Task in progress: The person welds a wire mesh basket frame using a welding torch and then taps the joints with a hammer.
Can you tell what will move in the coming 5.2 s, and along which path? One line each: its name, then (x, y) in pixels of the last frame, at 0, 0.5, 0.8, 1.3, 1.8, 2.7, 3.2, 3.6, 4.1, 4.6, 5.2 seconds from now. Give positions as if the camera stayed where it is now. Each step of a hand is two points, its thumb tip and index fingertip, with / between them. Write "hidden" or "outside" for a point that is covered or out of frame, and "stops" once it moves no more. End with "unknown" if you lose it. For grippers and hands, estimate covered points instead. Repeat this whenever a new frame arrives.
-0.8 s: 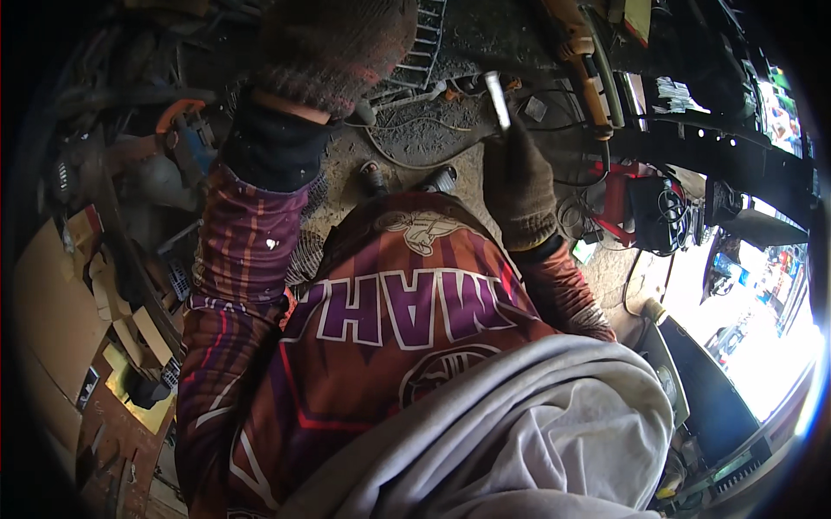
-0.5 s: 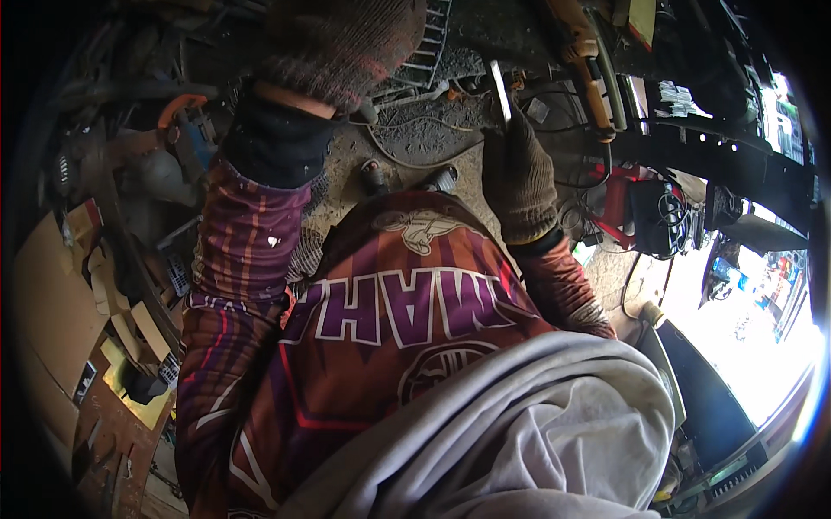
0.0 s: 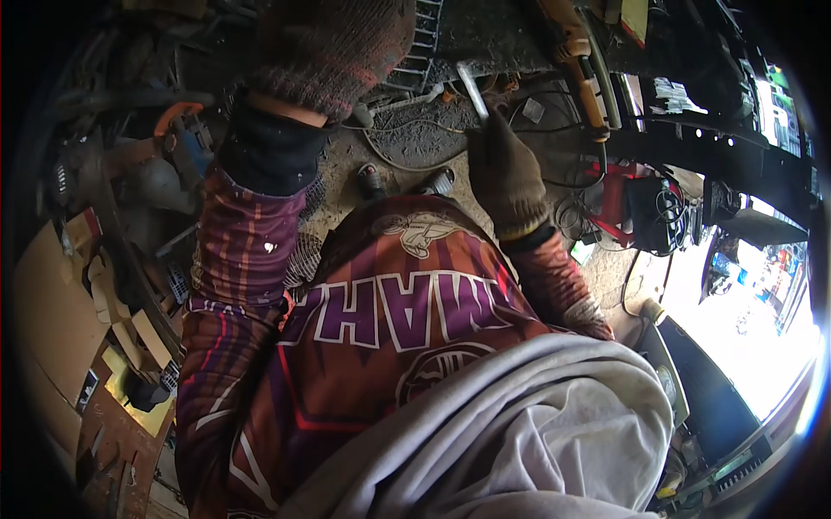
hammer with shiny metal handle: (473, 92) (485, 91) (499, 93) (472, 93) (480, 93) (494, 111) (496, 114) (470, 107) (481, 107) (504, 100) (461, 105)
right hand: (478, 132)/(491, 107) (484, 135)/(498, 102) (485, 136)/(502, 102) (477, 134)/(487, 103) (485, 135)/(496, 107) (495, 152)/(495, 142) (472, 150)/(483, 137) (470, 144)/(474, 131) (480, 149)/(485, 136) (480, 142)/(489, 129) (461, 151)/(470, 134)

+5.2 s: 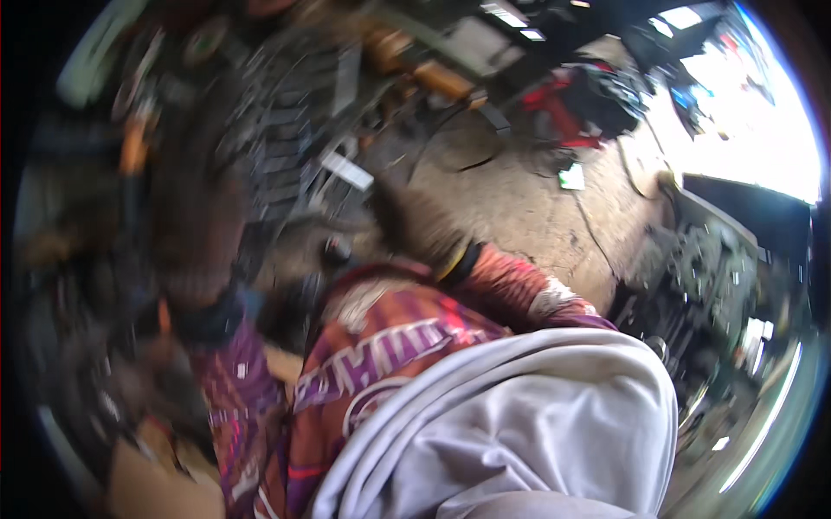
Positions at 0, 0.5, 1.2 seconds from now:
hammer with shiny metal handle: (348, 171) (350, 165) (373, 174)
dark curved metal wire frame: hidden (243, 117) (218, 143)
left hand: (231, 149)/(234, 86) (225, 137)/(240, 78) (212, 157)/(183, 145)
right hand: (374, 207)/(373, 187) (377, 205)/(376, 171) (387, 214)/(383, 201)

